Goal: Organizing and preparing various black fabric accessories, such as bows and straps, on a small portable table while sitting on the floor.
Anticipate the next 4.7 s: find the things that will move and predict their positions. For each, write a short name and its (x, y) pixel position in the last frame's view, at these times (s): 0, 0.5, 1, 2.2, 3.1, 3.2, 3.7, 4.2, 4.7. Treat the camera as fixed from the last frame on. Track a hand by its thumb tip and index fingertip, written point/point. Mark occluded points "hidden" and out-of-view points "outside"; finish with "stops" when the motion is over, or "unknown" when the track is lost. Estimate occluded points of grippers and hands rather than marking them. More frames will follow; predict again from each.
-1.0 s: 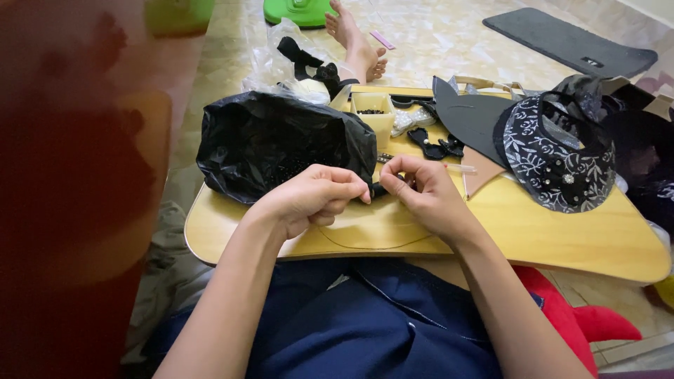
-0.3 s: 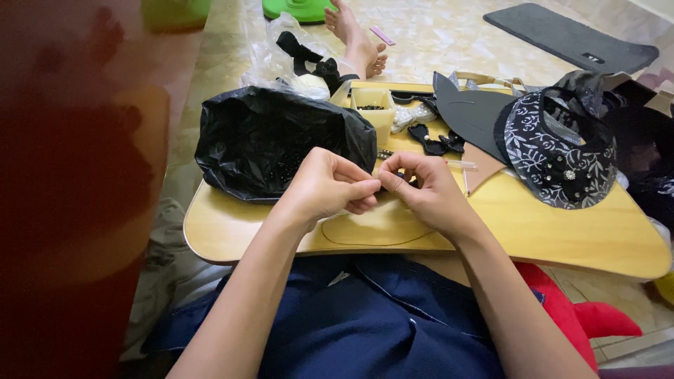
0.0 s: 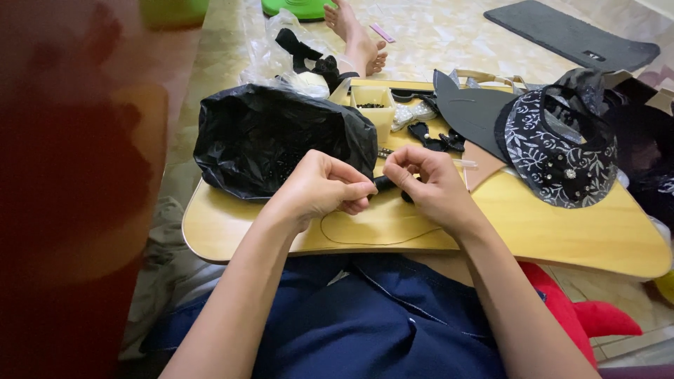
metal thread snips: (384, 153) (384, 153) hidden (397, 152) (378, 204) (378, 204) (378, 210) (367, 200) (371, 197)
thin black thread: (369, 244) (367, 245) (369, 245) (368, 247) (342, 244) stops
left hand: (366, 190)/(368, 187) (365, 185)/(365, 185) (369, 181)/(370, 187) (366, 187)/(367, 188) (344, 188)/(348, 185) (343, 188)/(347, 185) (340, 184)/(344, 182) (338, 184)/(343, 181) (338, 178)/(343, 175)
right hand: (385, 167)/(385, 177) (379, 179)/(374, 188) (380, 174)/(380, 186) (401, 154)/(402, 154) (380, 176)/(367, 216) (382, 172)/(363, 215) (374, 184)/(369, 223) (361, 172)/(356, 210) (369, 168)/(360, 205)

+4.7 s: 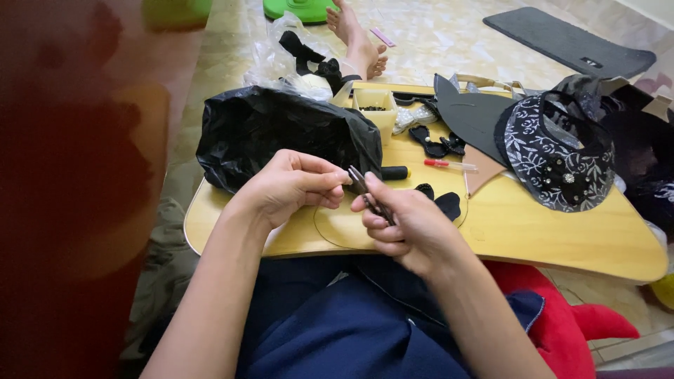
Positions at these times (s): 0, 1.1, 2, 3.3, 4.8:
metal thread snips: (371, 198) (351, 197) (348, 196) hidden (406, 161)
thin black thread: (337, 245) (329, 244) (328, 241) (377, 248) (357, 212)
left hand: (338, 179)/(343, 177) (324, 174)/(328, 174) (322, 175)/(327, 174) (323, 133)/(328, 133) (217, 111)/(223, 112)
right hand: (369, 170)/(359, 206) (347, 169)/(335, 206) (345, 170)/(333, 204) (411, 159)/(411, 148) (518, 102)/(511, 101)

